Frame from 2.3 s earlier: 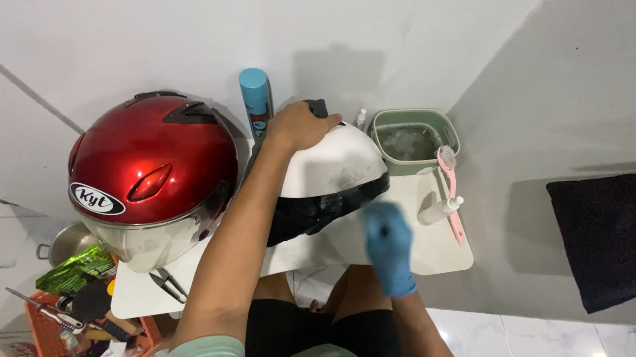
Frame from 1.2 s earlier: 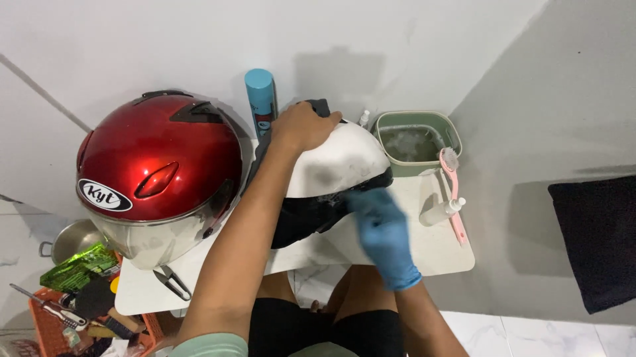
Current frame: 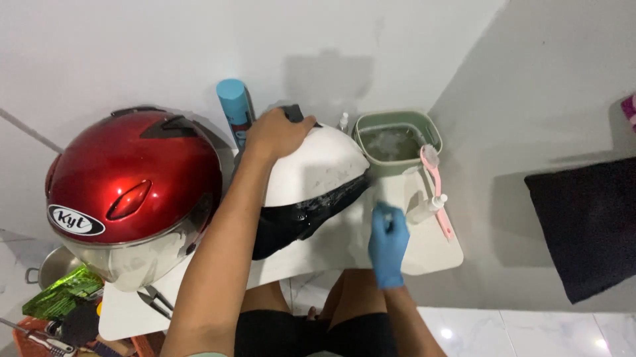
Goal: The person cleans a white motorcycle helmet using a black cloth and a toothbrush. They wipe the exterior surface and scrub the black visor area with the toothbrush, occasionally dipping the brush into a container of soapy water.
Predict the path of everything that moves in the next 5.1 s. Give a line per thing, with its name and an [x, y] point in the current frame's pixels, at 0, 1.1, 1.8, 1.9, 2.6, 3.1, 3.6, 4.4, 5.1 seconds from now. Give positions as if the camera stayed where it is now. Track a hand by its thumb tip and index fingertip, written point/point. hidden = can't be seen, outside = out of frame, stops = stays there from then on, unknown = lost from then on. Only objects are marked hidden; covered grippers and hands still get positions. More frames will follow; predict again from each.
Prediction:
white helmet liner with black trim: [306, 186] [304, 179] [305, 178] [306, 178] [305, 172] [307, 175] [310, 177] [314, 181] [314, 183]
black cloth: [292, 113] [289, 105] [288, 105] [288, 104] [283, 101] [286, 104] [291, 104] [295, 107] [298, 110]
clear toothbrush: [377, 194] [339, 218] [359, 201] [320, 233] [349, 205] [349, 203] [347, 212] [331, 232] [364, 207]
left hand: [315, 112]/[287, 115] [312, 112]/[289, 114] [306, 108]/[292, 118] [303, 108]/[293, 120] [295, 100]/[288, 117] [295, 101]/[290, 119] [303, 102]/[296, 119] [305, 108]/[297, 122] [308, 112]/[301, 127]
right hand: [375, 209]/[373, 205] [354, 223]/[353, 223] [358, 219]/[353, 229] [338, 233]/[336, 239] [353, 223]/[352, 226] [353, 220]/[349, 226] [353, 225]/[349, 227] [350, 232]/[348, 239] [367, 225]/[366, 226]

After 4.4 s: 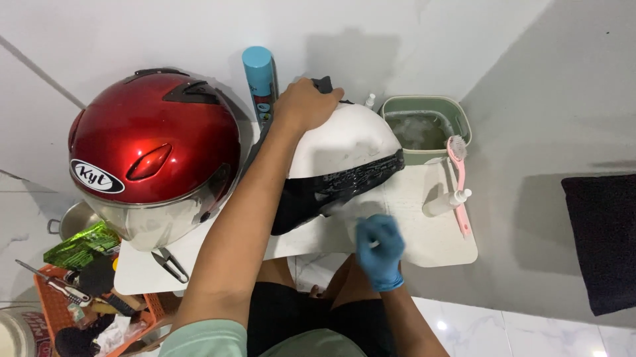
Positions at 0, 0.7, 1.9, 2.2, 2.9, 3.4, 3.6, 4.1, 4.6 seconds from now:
white helmet liner with black trim: [333, 164] [333, 166] [331, 167] [332, 168] [334, 171] [333, 173] [334, 175] [365, 186] [331, 268]
black cloth: [322, 84] [324, 88] [320, 86] [324, 88] [326, 92] [329, 92] [330, 99] [288, 120] [338, 190]
clear toothbrush: [346, 217] [382, 195] [411, 172] [410, 155] [412, 170] stops
left hand: [332, 86]/[322, 100] [335, 91]/[325, 106] [334, 88]/[321, 105] [338, 90]/[324, 105] [342, 93]/[327, 106] [346, 98]/[331, 110] [347, 103]/[332, 112] [237, 69]/[283, 86] [418, 222]/[390, 228]
right hand: [364, 219]/[362, 226] [382, 214]/[381, 215] [410, 193]/[409, 187] [415, 169]/[416, 159] [419, 208]/[445, 199] [395, 209]/[413, 195] [363, 206]/[360, 190] [365, 218]/[377, 193] [369, 226]/[368, 208]

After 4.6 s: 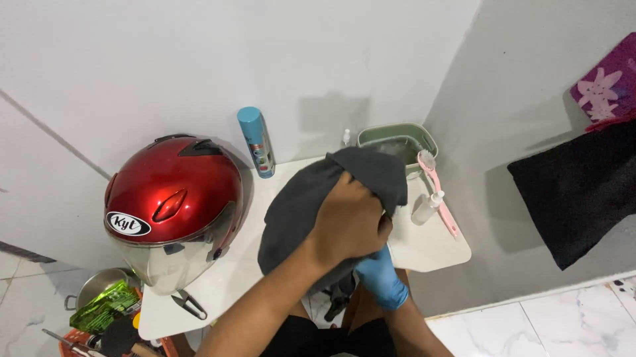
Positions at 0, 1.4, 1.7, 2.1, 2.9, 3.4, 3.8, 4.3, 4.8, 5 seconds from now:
white helmet liner with black trim: [340, 290] [353, 195] [337, 210] [349, 191] [355, 187] [340, 197] [354, 192] [352, 200] [342, 208] [344, 209]
black cloth: [323, 198] [318, 222] [298, 249] [302, 213] [303, 195] [290, 204] [305, 202] [293, 235] [275, 262] [242, 259]
left hand: [391, 212]/[371, 223] [340, 256]/[341, 236] [319, 274]/[314, 254] [329, 227]/[337, 217] [341, 209]/[340, 194] [321, 213]/[325, 202] [360, 209]/[360, 206] [314, 248]/[309, 236] [257, 258]/[265, 254] [225, 256]/[226, 244]
right hand: [368, 243]/[365, 227] [387, 174]/[373, 177] [378, 183]/[365, 190] [368, 184]/[360, 185] [330, 219]/[334, 207] [370, 218]/[400, 209] [376, 188]/[382, 165] [389, 199]/[406, 175] [379, 199]/[389, 189] [377, 196]/[385, 192]

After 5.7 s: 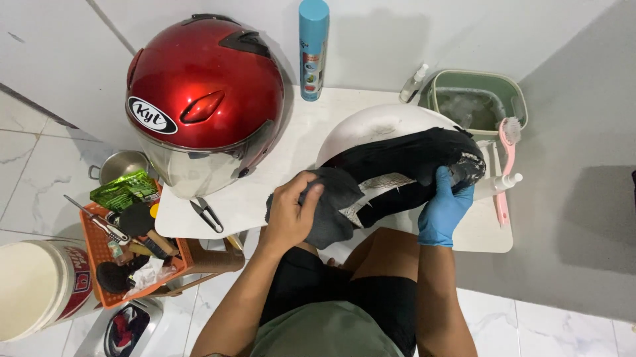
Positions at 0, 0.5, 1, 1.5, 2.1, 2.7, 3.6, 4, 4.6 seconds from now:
white helmet liner with black trim: [397, 161] [400, 161] [444, 142] [399, 146] [353, 157] [314, 161] [320, 158] [329, 154] [331, 155]
black cloth: [328, 206] [288, 199] [296, 204] [321, 221] [321, 221] [302, 221] [306, 217] [311, 215] [311, 214]
translucent white spray bottle: [496, 185] [496, 185] [496, 185] [496, 185] [496, 185] [496, 185] [496, 185] [483, 191] [418, 189]
left hand: [320, 183]/[323, 191] [246, 199]/[258, 199] [311, 179]/[316, 170] [286, 152]/[303, 145] [295, 190]/[267, 159] [270, 192]/[262, 180] [277, 189]/[264, 177] [281, 185]/[259, 171] [288, 195]/[246, 177]
right hand: [442, 161]/[452, 159] [449, 162]/[470, 157] [510, 144]/[553, 141] [374, 186]/[372, 167] [406, 203]/[413, 195] [415, 166]/[426, 152] [472, 185]/[531, 190] [467, 187]/[507, 175] [400, 193]/[416, 169]

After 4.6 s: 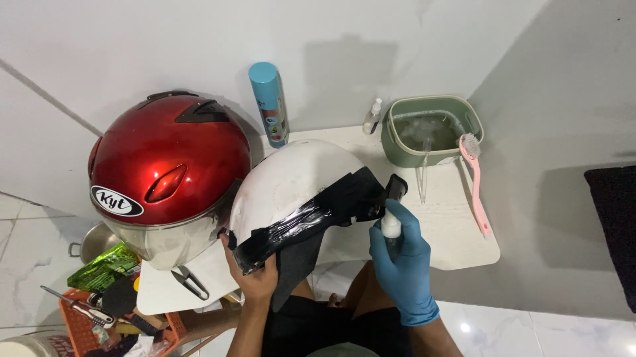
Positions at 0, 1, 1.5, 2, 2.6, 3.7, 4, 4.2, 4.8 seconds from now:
white helmet liner with black trim: [306, 200] [311, 199] [319, 190] [335, 198] [309, 177] [320, 172] [321, 171] [318, 175] [316, 176]
black cloth: [296, 263] [294, 268] [301, 264] [304, 267] [306, 245] [306, 255] [308, 253] [306, 260] [305, 248]
clear toothbrush: [424, 174] [424, 174] [424, 174] [424, 174] [424, 174] [422, 128] [424, 142] [425, 139] [400, 194]
translucent white spray bottle: [392, 226] [325, 254] [474, 200] [472, 188] [467, 189] stops
left hand: [270, 248]/[225, 239] [275, 249]/[227, 241] [273, 235]/[241, 216] [280, 231]/[254, 217] [272, 223]/[272, 231] [284, 226]/[251, 206] stops
right hand: [375, 233]/[385, 207] [315, 259]/[319, 236] [461, 196]/[475, 185] [459, 184]/[475, 176] [425, 198]/[440, 186] [434, 139]/[428, 133] [427, 169]/[422, 158] [428, 164]/[424, 156] [408, 219]/[406, 210]

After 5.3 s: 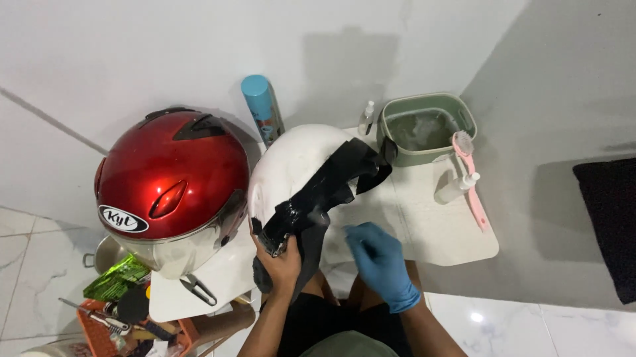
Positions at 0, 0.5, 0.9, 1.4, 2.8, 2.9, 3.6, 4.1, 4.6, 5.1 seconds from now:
clear toothbrush: [336, 224] [395, 206] [363, 216] [347, 216] [396, 187] [398, 188] [403, 184] [389, 189] [377, 199] [345, 221]
right hand: [361, 231]/[356, 232] [387, 230]/[383, 231] [379, 231]/[375, 227] [369, 227]/[363, 227] [398, 210]/[394, 208] [403, 208]/[399, 205] [409, 203]/[404, 198] [400, 205]/[395, 203] [395, 214]/[391, 211] [372, 227]/[368, 223]

